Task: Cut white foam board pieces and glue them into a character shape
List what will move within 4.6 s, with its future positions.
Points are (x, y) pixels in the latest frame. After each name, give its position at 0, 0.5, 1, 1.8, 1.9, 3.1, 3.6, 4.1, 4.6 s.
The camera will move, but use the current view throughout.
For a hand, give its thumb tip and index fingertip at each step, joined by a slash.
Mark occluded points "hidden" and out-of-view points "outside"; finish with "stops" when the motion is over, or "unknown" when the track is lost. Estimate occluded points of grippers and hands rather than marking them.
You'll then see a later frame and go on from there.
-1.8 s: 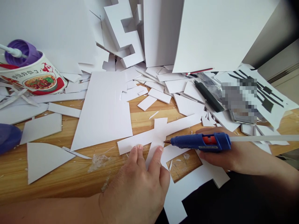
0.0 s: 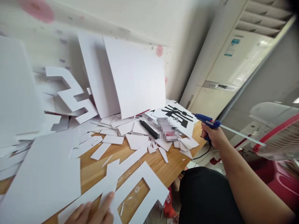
blue hot glue gun: (207, 121) (205, 128) (196, 134) stops
white foam character cutout with rectangular hole: (128, 193) (128, 193) (128, 193) (129, 219) (129, 219) (133, 217) (133, 217) (134, 216) (135, 215)
white foam strip with tab: (111, 177) (111, 177) (114, 176) (119, 173) (119, 173) (123, 170) (119, 175) stops
right hand: (200, 123)/(198, 126) (203, 127)/(204, 125) (170, 144)/(167, 138) (136, 188)/(131, 190) (136, 187)/(132, 189) (144, 184)/(134, 187) (142, 183)/(133, 191) (141, 182)/(133, 189) (142, 181)/(133, 187)

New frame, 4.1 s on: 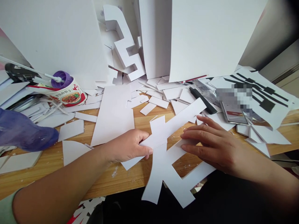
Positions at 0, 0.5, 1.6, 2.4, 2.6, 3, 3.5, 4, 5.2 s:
white foam character cutout with rectangular hole: (172, 167) (174, 166) (174, 165) (176, 164) (175, 164) stops
left hand: (153, 152)/(148, 155) (154, 152)/(150, 154) (154, 153)/(149, 156) (156, 152)/(148, 155) (155, 153)/(149, 156) (155, 152)/(149, 156) (155, 151)/(150, 154) (157, 153)/(149, 154) (156, 153)/(156, 155)

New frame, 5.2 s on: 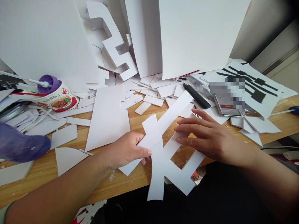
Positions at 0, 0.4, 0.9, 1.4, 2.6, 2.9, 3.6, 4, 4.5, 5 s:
left hand: (152, 153)/(152, 155) (153, 153)/(152, 155) (152, 153)/(150, 154) (152, 154)/(151, 155) (153, 144)/(147, 155) (154, 136)/(147, 153) (152, 134)/(150, 147) (153, 136)/(150, 150) stops
right hand: (189, 140)/(177, 142) (191, 140)/(178, 141) (191, 140)/(178, 141) (190, 140)/(181, 137) (191, 133)/(189, 122) (190, 132)/(188, 118) (191, 131)/(188, 117) (190, 133)/(187, 116) stops

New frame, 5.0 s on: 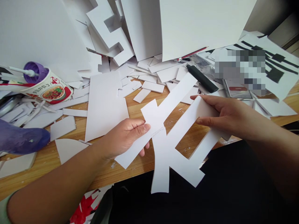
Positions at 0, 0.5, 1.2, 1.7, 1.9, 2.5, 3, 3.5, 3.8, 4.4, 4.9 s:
left hand: (153, 125)/(149, 139) (154, 126)/(148, 140) (155, 126)/(148, 140) (155, 128)/(148, 141) (155, 128)/(147, 141) (155, 133)/(148, 144) (152, 142)/(150, 144) (152, 143)/(146, 144) (152, 142)/(149, 144) (155, 137)/(151, 142) (155, 138)/(150, 144)
right hand: (194, 119)/(192, 100) (193, 119)/(191, 103) (192, 120)/(190, 109) (193, 120)/(190, 106) (193, 120)/(191, 104) (193, 119)/(192, 104) (194, 119)/(192, 100) (194, 119)/(192, 102) stops

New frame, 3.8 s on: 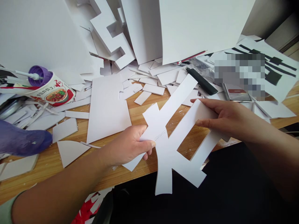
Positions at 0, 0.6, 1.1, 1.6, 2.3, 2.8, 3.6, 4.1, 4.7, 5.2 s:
white foam character cutout with rectangular hole: (178, 151) (177, 150) (177, 149) (176, 148) (175, 146) (173, 148) (171, 146) (169, 152) (169, 150) (163, 157)
white foam strip with tab: (156, 121) (157, 120) (157, 120) (157, 119) (156, 122) (159, 122) (160, 121) (161, 124) (161, 122) (154, 127)
large trapezoid foam board offcut: (107, 109) (107, 109) (107, 109) (107, 109) (107, 109) (107, 109) (107, 109) (107, 109) (107, 109) (98, 105)
left hand: (154, 144)/(150, 146) (156, 139)/(153, 144) (156, 140)/(151, 146) (156, 139)/(153, 144) (158, 139)/(154, 140) (160, 138)/(155, 142) (149, 128)/(149, 128) (148, 139)/(151, 127) (147, 136)/(153, 129) (130, 126)/(126, 133)
right hand: (195, 120)/(193, 104) (195, 121)/(194, 105) (194, 120)/(192, 105) (194, 120)/(193, 107) (190, 119)/(188, 98) (188, 119)/(182, 99) (193, 126)/(186, 115) (196, 135)/(193, 127) (195, 134)/(190, 127) (187, 136)/(181, 128)

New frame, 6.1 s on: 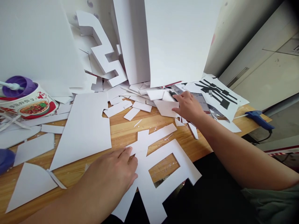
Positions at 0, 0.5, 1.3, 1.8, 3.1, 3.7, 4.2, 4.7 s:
small white foam scrap: hidden hidden hidden hidden (182, 115) (175, 122) (177, 123) (178, 124)
left hand: (131, 173)/(132, 165) (123, 176)/(135, 165) (126, 185)/(139, 165) (121, 175)/(137, 165) (122, 172)/(137, 164) (125, 172)/(136, 164) (123, 171)/(138, 163) (123, 170)/(137, 164)
right hand: (173, 109)/(172, 99) (163, 155)/(154, 149) (158, 161)/(152, 156) (183, 122)/(177, 123) (186, 120)/(180, 117) (175, 122)/(175, 119) (178, 119)/(177, 119) (183, 118)/(179, 116)

